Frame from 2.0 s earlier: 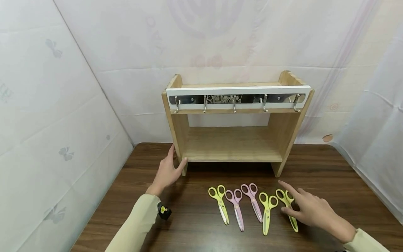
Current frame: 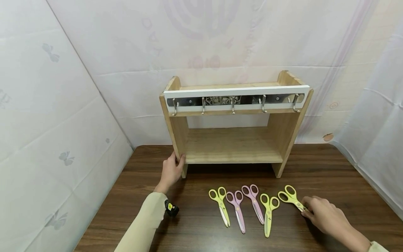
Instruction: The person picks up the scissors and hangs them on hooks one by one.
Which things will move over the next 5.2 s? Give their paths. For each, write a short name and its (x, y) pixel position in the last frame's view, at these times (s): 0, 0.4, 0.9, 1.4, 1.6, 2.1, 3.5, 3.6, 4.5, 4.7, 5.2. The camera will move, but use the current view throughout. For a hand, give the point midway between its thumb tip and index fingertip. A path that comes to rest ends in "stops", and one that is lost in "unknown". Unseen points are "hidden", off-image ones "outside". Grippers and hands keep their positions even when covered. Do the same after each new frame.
yellow scissors: (295, 200) (296, 199) (297, 183) (301, 151) (302, 144) (298, 128) (290, 125) stops
right hand: (297, 212) (300, 211) (304, 194) (307, 161) (307, 153) (302, 137) (290, 136) (289, 137) (286, 138) (285, 139) (291, 151)

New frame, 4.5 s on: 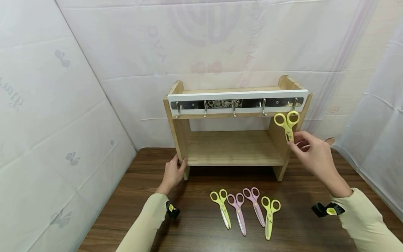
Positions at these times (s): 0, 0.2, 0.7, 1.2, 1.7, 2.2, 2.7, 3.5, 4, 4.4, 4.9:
yellow scissors: (269, 215) (269, 215) (269, 215) (269, 215) (269, 215) (269, 214) (269, 214) (273, 211) (274, 209) (275, 205) (274, 204)
right hand: (286, 141) (286, 141) (291, 153) (278, 185) (264, 205) (257, 216) (259, 219) (270, 218) (274, 218) (277, 216) (280, 218)

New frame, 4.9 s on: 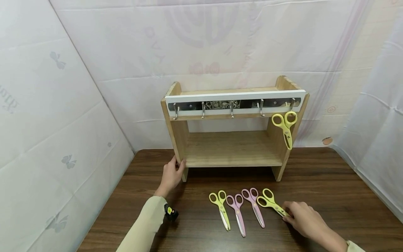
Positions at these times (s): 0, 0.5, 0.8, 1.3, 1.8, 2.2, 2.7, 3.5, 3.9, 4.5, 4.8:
yellow scissors: (273, 204) (272, 194) (269, 179) (266, 152) (263, 132) (262, 129) (261, 130) stops
right hand: (279, 219) (281, 206) (278, 188) (274, 161) (267, 145) (264, 143) (263, 144) (257, 147) stops

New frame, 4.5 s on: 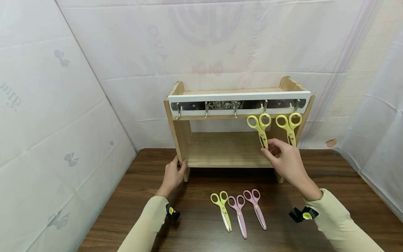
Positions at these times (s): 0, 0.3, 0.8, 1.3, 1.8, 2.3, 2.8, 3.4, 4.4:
right hand: (258, 148) (257, 149) (259, 163) (255, 186) (252, 202) (254, 214) (255, 215) (261, 214) (266, 213)

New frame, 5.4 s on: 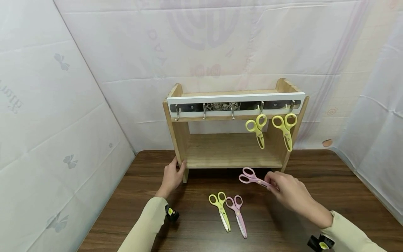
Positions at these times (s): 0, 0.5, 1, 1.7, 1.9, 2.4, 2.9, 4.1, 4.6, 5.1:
pink scissors: (255, 180) (246, 160) (237, 137) (233, 133) stops
right hand: (263, 187) (253, 168) (240, 148) (235, 146) (234, 146) (233, 147) (231, 147) (230, 148) (231, 151) (232, 177)

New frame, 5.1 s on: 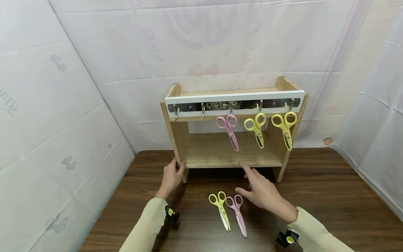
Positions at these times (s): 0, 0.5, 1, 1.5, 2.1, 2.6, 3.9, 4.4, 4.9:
pink scissors: (237, 212) (237, 212) (237, 212) (237, 212) (238, 210) (238, 207) (239, 208) (238, 196) (230, 178)
right hand: (232, 177) (234, 203) (234, 216) (236, 222) (239, 220) (244, 217) (245, 214) (245, 201) (237, 182)

